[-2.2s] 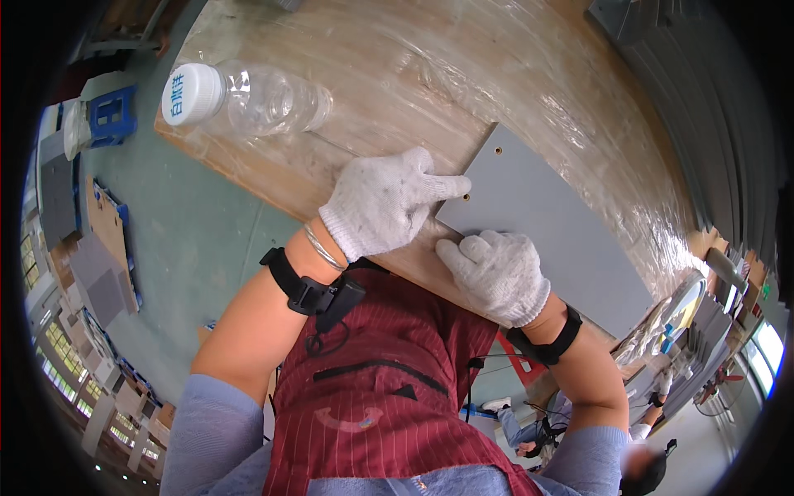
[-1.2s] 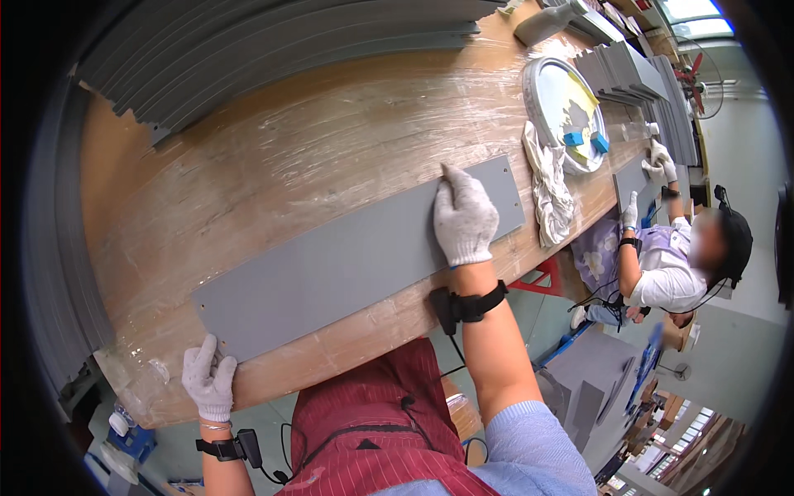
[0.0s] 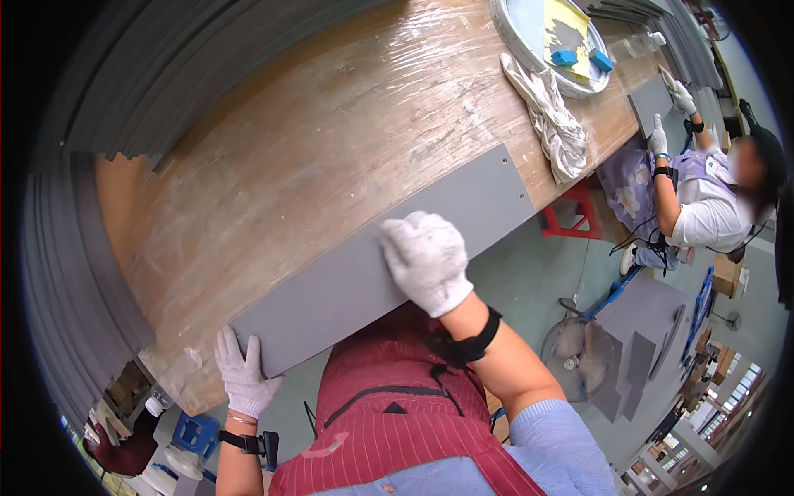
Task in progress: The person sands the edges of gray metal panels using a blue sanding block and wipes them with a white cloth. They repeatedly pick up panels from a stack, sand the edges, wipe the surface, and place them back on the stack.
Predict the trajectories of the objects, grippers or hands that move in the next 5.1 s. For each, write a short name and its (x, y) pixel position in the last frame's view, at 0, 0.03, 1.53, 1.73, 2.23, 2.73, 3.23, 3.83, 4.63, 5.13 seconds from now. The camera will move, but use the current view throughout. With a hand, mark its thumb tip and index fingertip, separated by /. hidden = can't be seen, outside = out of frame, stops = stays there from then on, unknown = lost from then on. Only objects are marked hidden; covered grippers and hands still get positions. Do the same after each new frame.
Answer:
long gray panel with drilled holes: (382, 264) (380, 263) (340, 176) (336, 182) (344, 181) (303, 215) (264, 236) (234, 254) (247, 244) (242, 243)
thin metal scraper blade: (378, 228) (357, 242) (249, 255) (338, 139) (266, 200) (463, 47) (204, 281) (240, 198) (204, 258) (224, 325)
left hand: (276, 381)/(253, 341) (277, 378)/(254, 339) (203, 267)/(206, 256) (203, 276)/(205, 263) (206, 276)/(207, 266) (193, 302)/(223, 275) (193, 304)/(226, 264) (189, 309)/(219, 262) (196, 307)/(216, 267) (195, 309)/(214, 268)
right hand: (423, 221)/(423, 211) (394, 237)/(392, 228) (281, 250)/(278, 243) (358, 144)/(359, 139) (303, 187)/(301, 182) (468, 54)/(474, 48) (227, 272)/(219, 263) (263, 198)/(262, 182) (231, 257)/(219, 245) (242, 306)/(225, 307)

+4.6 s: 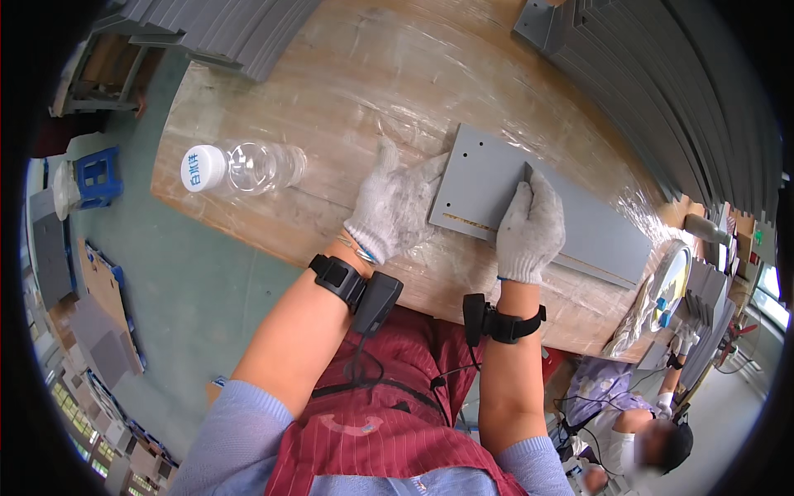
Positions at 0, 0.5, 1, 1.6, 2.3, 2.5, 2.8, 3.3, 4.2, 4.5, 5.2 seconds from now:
long gray panel with drilled holes: (552, 217) (552, 212) (551, 212) (544, 226) (582, 211) (608, 208) (604, 221) (629, 302) (560, 239) (561, 246) (570, 246)
clear water bottle with white cap: (248, 167) (248, 167) (248, 167) (248, 167) (248, 167) (248, 167) (248, 167) (248, 167) (255, 174) (342, 56) outside
thin metal scraper blade: (527, 172) (435, 214) (506, 223) (565, 233) (615, 325) stops
left hand: (380, 137)/(463, 157) (377, 137)/(464, 156) (371, 135)/(458, 157) (357, 129)/(427, 147) (473, 136)/(480, 155) (533, 124)/(534, 141) (531, 157)/(527, 167) (533, 333)/(559, 292) (310, 194)/(245, 155) (386, 81)/(339, 48) (455, 144)/(457, 96)
right hand: (506, 186)/(515, 168) (454, 216)/(441, 196) (465, 207)/(458, 185) (563, 247)/(575, 235) (603, 262)/(625, 261) (543, 192)/(568, 180) (337, 350)/(323, 300) (630, 287)/(621, 263) (568, 259)/(558, 243) (562, 265)/(554, 249) (568, 267)/(554, 251)

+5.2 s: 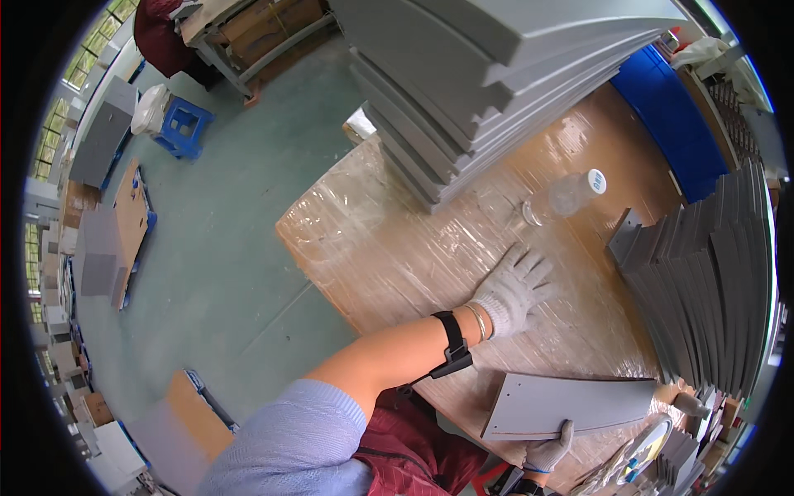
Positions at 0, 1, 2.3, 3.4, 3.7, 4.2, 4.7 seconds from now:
long gray panel with drilled holes: (577, 407) (574, 382) (516, 327) (519, 338) (537, 353) (598, 382) (633, 381)
blue sanding block: (633, 463) (633, 463) (633, 463) (628, 468) (626, 468) (663, 439) (644, 430)
left hand: (535, 321)/(550, 284) (505, 342)/(509, 330) (487, 280)/(469, 278) (488, 285)/(471, 284) (493, 293)/(480, 295) (540, 359)/(541, 320) (624, 306)/(630, 318)
right hand: (570, 422)/(563, 408) (518, 403)/(511, 396) (623, 462)/(633, 466) (626, 467)/(632, 469) (624, 468)/(631, 469) (662, 446)/(668, 436) (617, 444)/(658, 412)

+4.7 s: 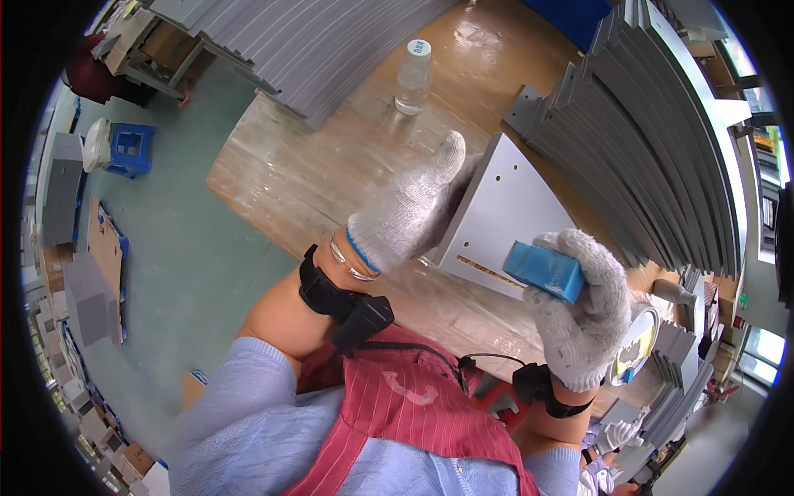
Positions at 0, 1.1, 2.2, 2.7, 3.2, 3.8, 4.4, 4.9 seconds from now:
long gray panel with drilled holes: (527, 223) (538, 237) (545, 259) (545, 259) (523, 256) (528, 254) (526, 261) (505, 258)
blue sanding block: (543, 270) (545, 146) (554, 175) (592, 187) (553, 197) (578, 231) (589, 258) (617, 298)
left hand: (455, 133)/(506, 161) (478, 138)/(526, 165) (492, 252)/(520, 200) (491, 250)/(515, 199) (495, 248)/(508, 191) (473, 242)/(482, 188) (442, 212)/(446, 164) (393, 179)/(397, 132)
right hand: (524, 298)/(558, 246) (531, 166)/(548, 114) (545, 192)/(556, 130) (562, 204)/(599, 153) (532, 208)/(575, 166) (562, 230)/(595, 209) (577, 259)/(605, 249) (615, 296)/(627, 295)

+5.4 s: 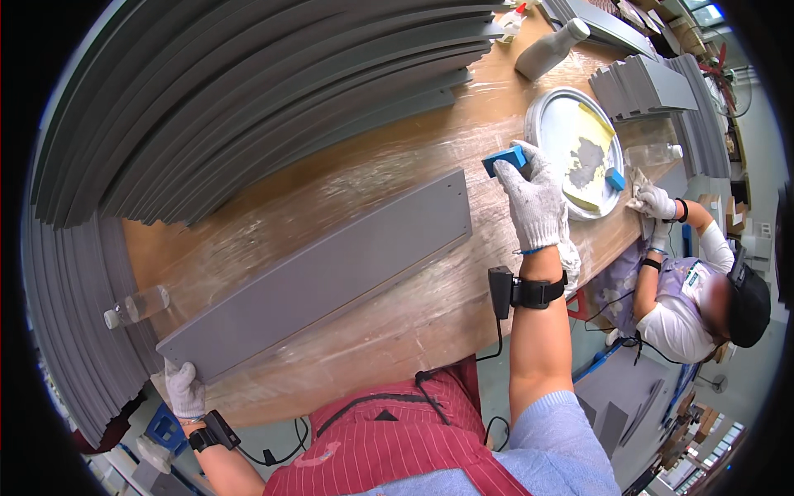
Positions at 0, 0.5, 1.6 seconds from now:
long gray panel with drilled holes: (329, 275) (336, 281) (354, 283)
blue sanding block: (504, 161) (506, 158) (523, 166)
left hand: (189, 367)/(174, 337) (188, 368)/(178, 345) (209, 365)/(197, 344)
right hand: (498, 164)/(512, 147) (499, 163)/(512, 143) (525, 170)/(522, 152)

